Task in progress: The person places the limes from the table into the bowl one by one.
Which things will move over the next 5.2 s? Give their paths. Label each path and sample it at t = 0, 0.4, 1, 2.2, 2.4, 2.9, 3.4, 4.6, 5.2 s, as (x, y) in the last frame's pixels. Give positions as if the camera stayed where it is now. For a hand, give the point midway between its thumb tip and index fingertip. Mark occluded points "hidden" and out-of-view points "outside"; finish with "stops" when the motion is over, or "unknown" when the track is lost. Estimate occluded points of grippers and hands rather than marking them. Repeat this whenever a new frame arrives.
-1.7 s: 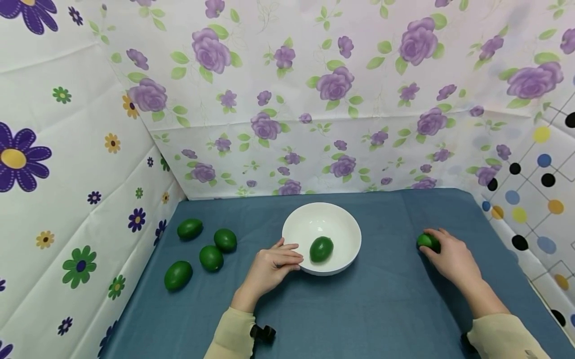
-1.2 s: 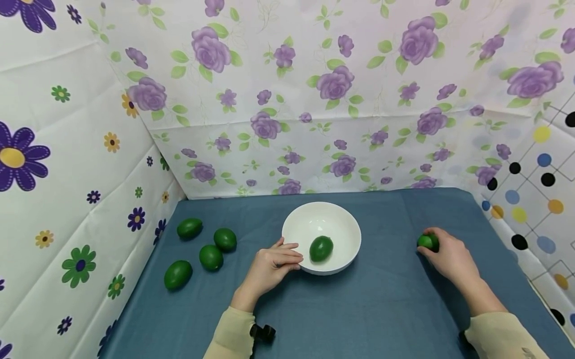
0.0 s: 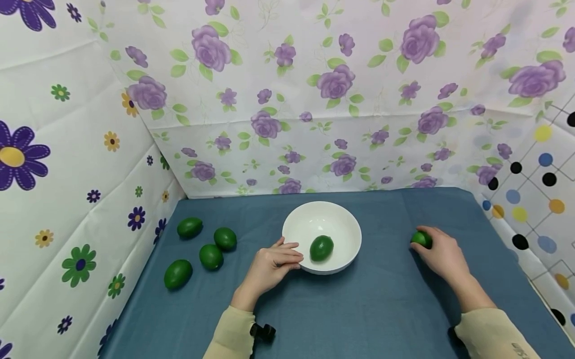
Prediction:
small light green lime: (421, 239) (415, 236) (344, 220) (306, 237) (308, 237) stops
left hand: (298, 260) (298, 260) (298, 260) (298, 261) (298, 260) (298, 261) (298, 261) (210, 254) (178, 264)
right hand: (407, 233) (399, 229) (332, 218) (295, 235) (296, 236) (300, 234) (339, 251) (345, 258) (345, 257)

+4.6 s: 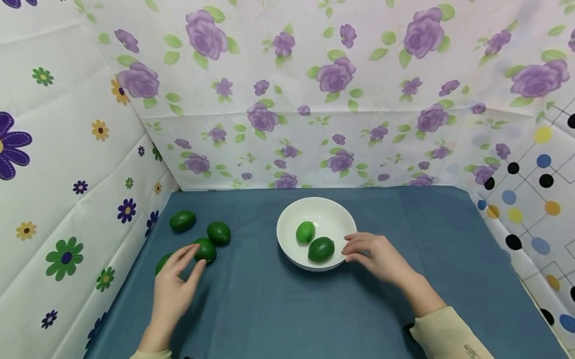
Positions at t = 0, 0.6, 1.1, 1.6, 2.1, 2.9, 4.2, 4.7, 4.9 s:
dark green lime: (165, 264) (170, 268) (170, 268) (185, 250) (248, 239) (319, 227) (331, 227) (327, 230) (322, 226)
left hand: (203, 250) (170, 259) (172, 261) (187, 243) (249, 236) (319, 222) (331, 221) (327, 220) (300, 230)

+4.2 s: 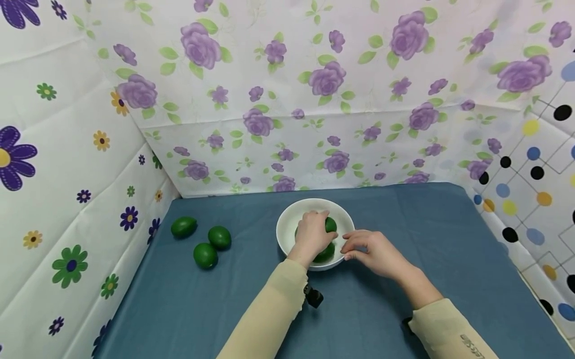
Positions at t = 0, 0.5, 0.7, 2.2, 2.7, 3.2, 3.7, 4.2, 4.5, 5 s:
left hand: (329, 221) (324, 220) (298, 230) (202, 251) (203, 251) (205, 248) stops

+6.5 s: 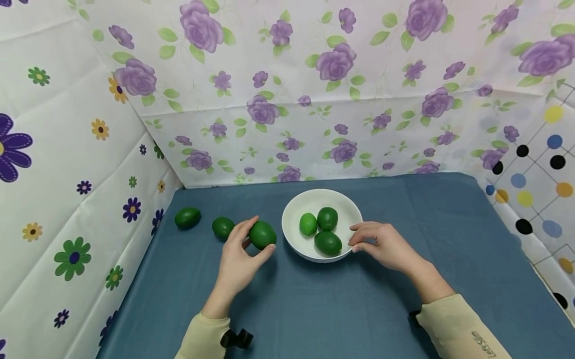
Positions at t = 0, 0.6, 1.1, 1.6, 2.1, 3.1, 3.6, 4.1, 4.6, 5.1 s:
dark green lime: (262, 235) (282, 238) (294, 237) (304, 238) (310, 242) stops
left hand: (265, 229) (284, 232) (295, 232) (306, 232) (310, 237) (315, 239) (312, 237) (304, 234) (296, 232) (279, 234)

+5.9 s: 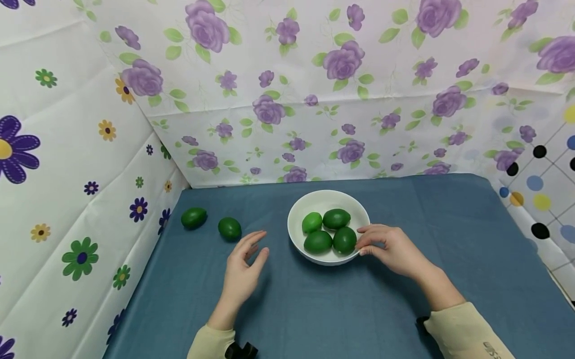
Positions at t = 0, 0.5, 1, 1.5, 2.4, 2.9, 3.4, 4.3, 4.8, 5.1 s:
left hand: (265, 238) (241, 242) (223, 245) unknown

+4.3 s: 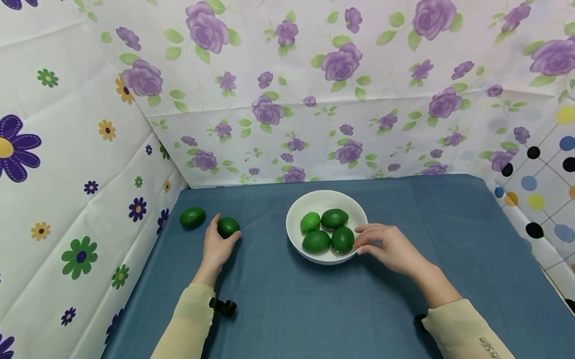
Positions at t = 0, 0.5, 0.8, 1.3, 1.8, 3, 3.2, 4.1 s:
dark green lime: (227, 228) (227, 229) (231, 228) (261, 219) (298, 219) (324, 230) (324, 229) (330, 223)
left hand: (227, 220) (226, 221) (230, 219) (260, 211) (298, 213) (326, 226) (326, 223) (326, 219)

